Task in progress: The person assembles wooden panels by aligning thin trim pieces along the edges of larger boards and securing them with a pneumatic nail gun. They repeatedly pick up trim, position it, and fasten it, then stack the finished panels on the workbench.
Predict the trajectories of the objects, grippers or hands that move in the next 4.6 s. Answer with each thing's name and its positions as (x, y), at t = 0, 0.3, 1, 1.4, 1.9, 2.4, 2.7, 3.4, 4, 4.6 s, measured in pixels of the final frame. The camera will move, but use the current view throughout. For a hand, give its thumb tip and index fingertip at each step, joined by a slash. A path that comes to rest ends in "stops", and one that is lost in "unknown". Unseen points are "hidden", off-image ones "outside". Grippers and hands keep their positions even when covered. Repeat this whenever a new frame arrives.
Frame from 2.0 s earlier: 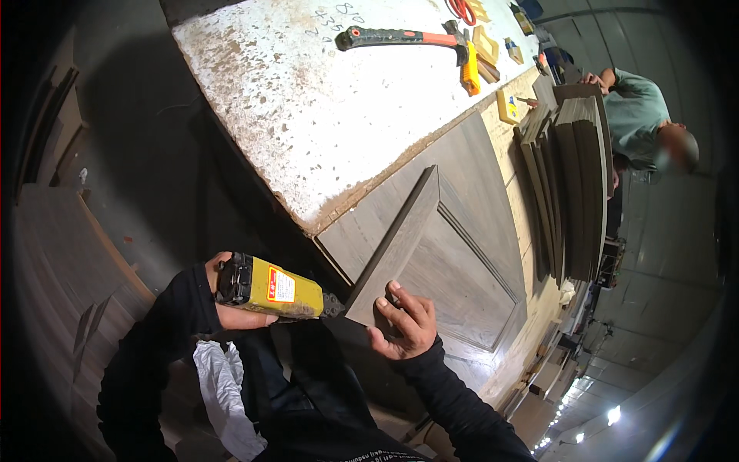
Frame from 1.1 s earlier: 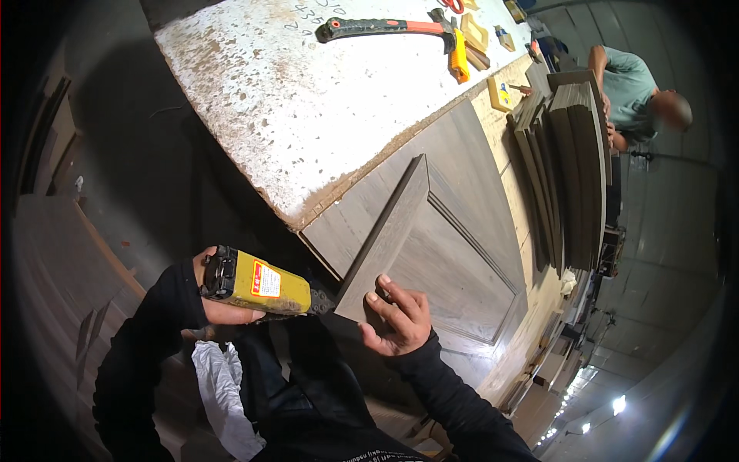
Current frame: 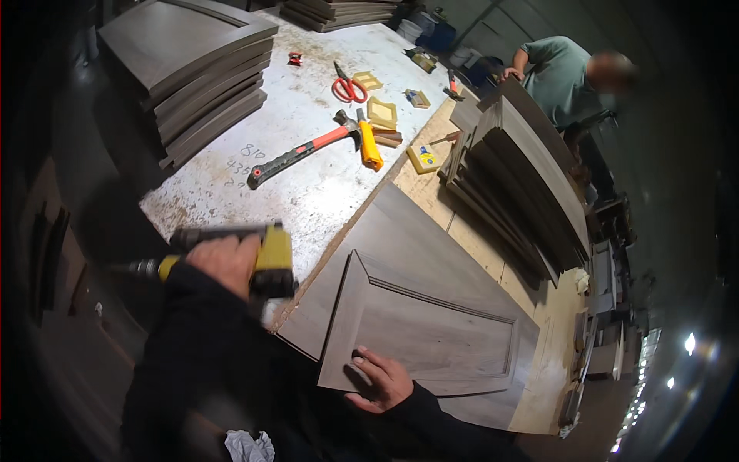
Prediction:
yellow pneumatic nail gun: (240, 261) (260, 229) (260, 229) (260, 229) (260, 229) (260, 229) (260, 229) (260, 229) (260, 229) (255, 267)
gray-brown framed wooden door panel: (421, 335) (424, 342) (434, 359) (437, 357) (435, 357) (433, 353) (432, 353) (434, 353) (440, 338) (441, 332)
left hand: (248, 272)/(254, 243) (336, 267)/(345, 234) (362, 414)/(348, 400) (379, 438)/(359, 414) (361, 423)/(353, 402) (358, 421)/(350, 403) (359, 421)/(351, 405) (357, 420)/(350, 407) (335, 406)/(331, 399) (252, 289)/(271, 253)
right hand: (354, 391)/(358, 360) (417, 402)/(434, 373) (488, 385)/(495, 359) (389, 445)/(397, 414) (383, 430)/(392, 401) (384, 429)/(390, 401) (384, 428)/(387, 401) stops

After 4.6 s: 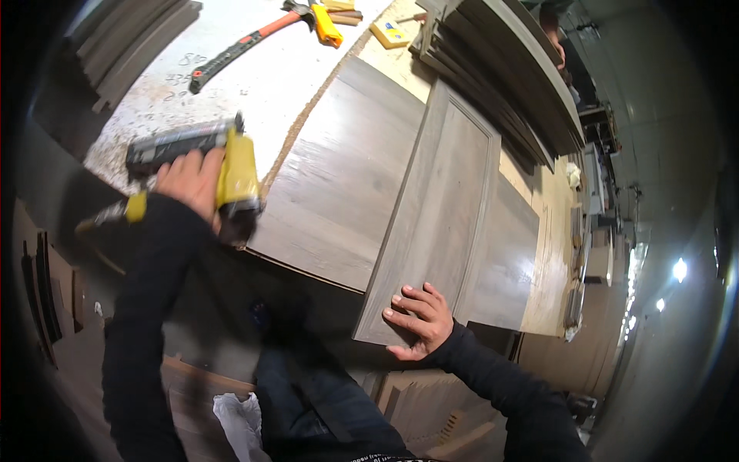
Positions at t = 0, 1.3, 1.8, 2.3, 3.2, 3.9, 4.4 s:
yellow pneumatic nail gun: (206, 179) (296, 338) (297, 336) (295, 324) (219, 137) stops
gray-brown framed wooden door panel: (439, 214) (436, 218) (436, 219) (437, 213) (452, 225) (450, 226) (454, 242)
left hand: (208, 207)/(218, 154) (287, 357)/(289, 337) (290, 354)/(288, 339) (293, 347)/(297, 326) (301, 208)/(318, 158) (397, 132)/(391, 101) (362, 209)/(363, 180)
right hand: (393, 345)/(388, 313) (397, 349)/(391, 317) (398, 350)/(392, 316) (396, 346)/(391, 313) (442, 353)/(448, 335) (463, 337)/(486, 324) (491, 327)/(510, 317)

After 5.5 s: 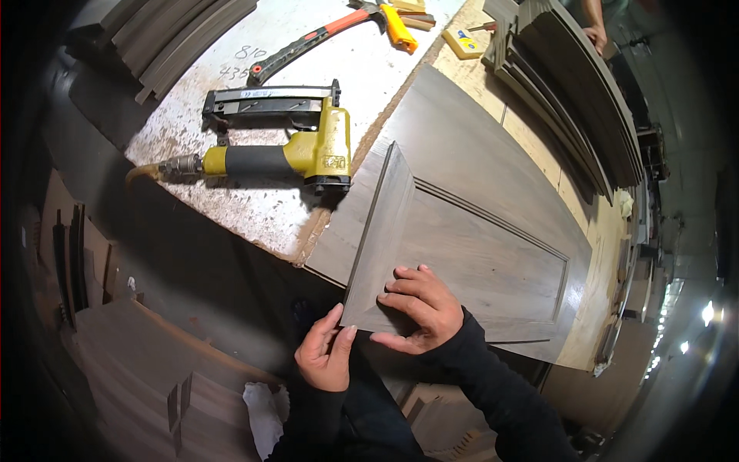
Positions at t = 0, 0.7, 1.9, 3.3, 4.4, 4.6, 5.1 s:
yellow pneumatic nail gun: (277, 146) (277, 146) (267, 322) (256, 325) (262, 129) stops
gray-brown framed wooden door panel: (462, 260) (465, 256) (454, 252) (474, 266) (482, 282) (483, 273) (482, 269)
left hand: (350, 330)/(337, 309) (337, 326)/(330, 313) (264, 350)/(273, 322) (254, 343)/(256, 309) (376, 332)/(365, 305) (383, 359)/(365, 324) (374, 353)/(370, 330)
right hand: (382, 334)/(388, 296) (382, 332)/(377, 296) (387, 330)/(383, 296) (384, 331)/(379, 295) (505, 311)/(518, 294) (419, 358)/(444, 318) (389, 365)/(419, 328)

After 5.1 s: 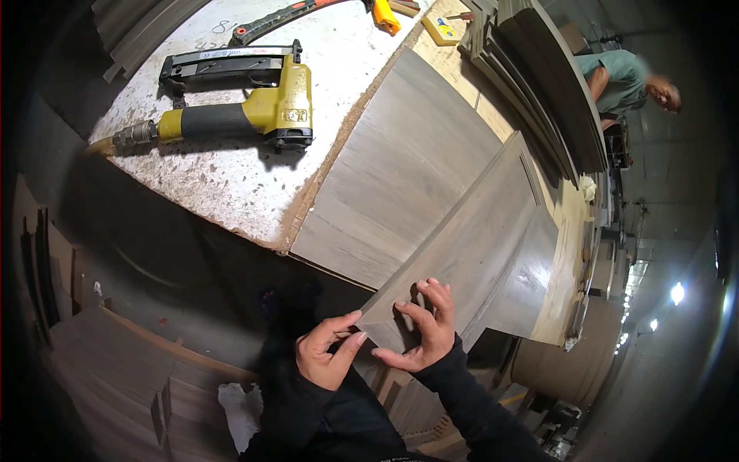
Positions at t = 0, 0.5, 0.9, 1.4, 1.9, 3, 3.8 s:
yellow pneumatic nail gun: (239, 106) (239, 106) (239, 106) (239, 106) (249, 172) (312, 361) (313, 360)
gray-brown framed wooden door panel: (464, 248) (467, 245) (470, 245) (474, 230) stops
left hand: (362, 340)/(356, 316) (370, 336)/(355, 320) (362, 328)/(353, 322) (344, 317)/(343, 312) (233, 198)/(265, 140) (308, 383)/(314, 354) (309, 382)/(315, 356)
right hand: (378, 350)/(406, 310) (380, 351)/(404, 329) (377, 350)/(401, 318) (400, 363)/(402, 324) (403, 365)/(404, 326) (409, 368)/(414, 321) (409, 366)/(409, 326)

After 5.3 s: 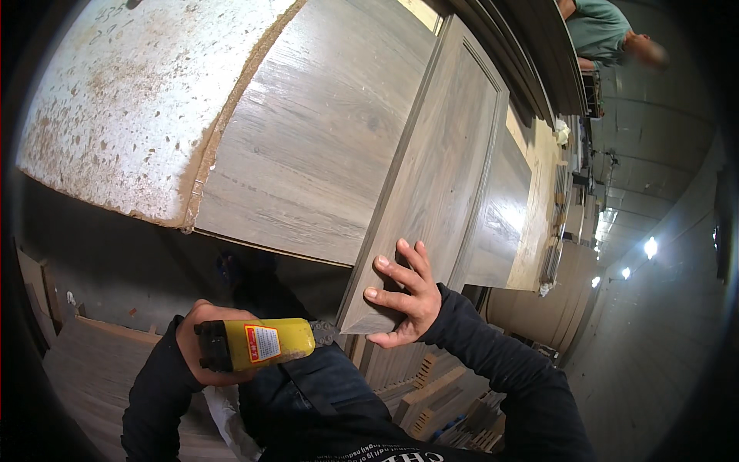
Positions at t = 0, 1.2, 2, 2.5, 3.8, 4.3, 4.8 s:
yellow pneumatic nail gun: (261, 343) (268, 323) hidden hidden (225, 24) stops
gray-brown framed wooden door panel: (439, 173) (440, 160) (425, 116) (451, 186) (504, 152) (514, 144) (493, 145)
left hand: (264, 374)/(262, 342) (263, 362)/(263, 335) (347, 278)/(348, 243) (280, 281)/(292, 253) outside outside outside
right hand: (376, 336)/(368, 291) (370, 331)/(361, 293) (368, 253)/(377, 248) (356, 263)/(374, 227) (575, 196)/(566, 180) (575, 188)/(568, 177) (554, 211)/(546, 201)

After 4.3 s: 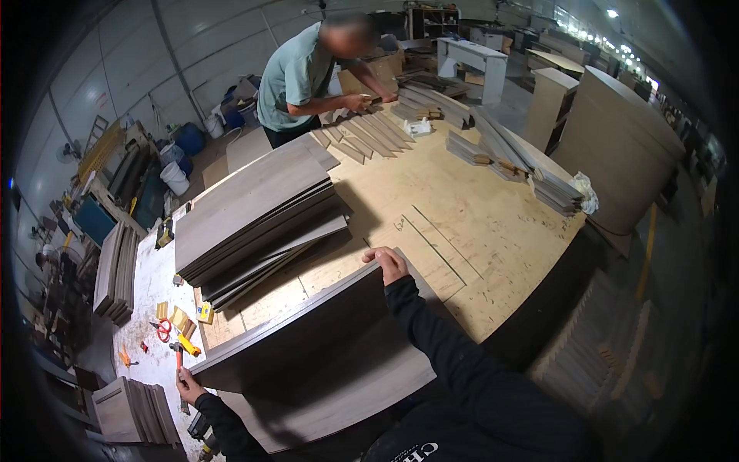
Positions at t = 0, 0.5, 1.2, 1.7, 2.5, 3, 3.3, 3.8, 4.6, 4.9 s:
gray-brown framed wooden door panel: (298, 337) (298, 348) (316, 371) (310, 377) (303, 376) (304, 380) (307, 378) (309, 359) (345, 369) (345, 370)
left hand: (181, 367)/(178, 367) (175, 366)/(174, 366) (181, 388)/(180, 385) (193, 389)/(187, 390) (196, 389)/(189, 389) (194, 389)/(190, 386) (194, 389)/(192, 383) (205, 390)/(201, 381) (250, 403)/(249, 405) (252, 412)/(249, 408)
right hand: (381, 252)/(369, 256) (393, 292)/(389, 289) (413, 308)/(399, 300) (411, 307)/(401, 298) (428, 303)/(419, 298) (430, 305)/(422, 304) (418, 306)/(413, 304) (403, 309)/(403, 303) (427, 332)/(432, 331) (428, 344)/(431, 332)

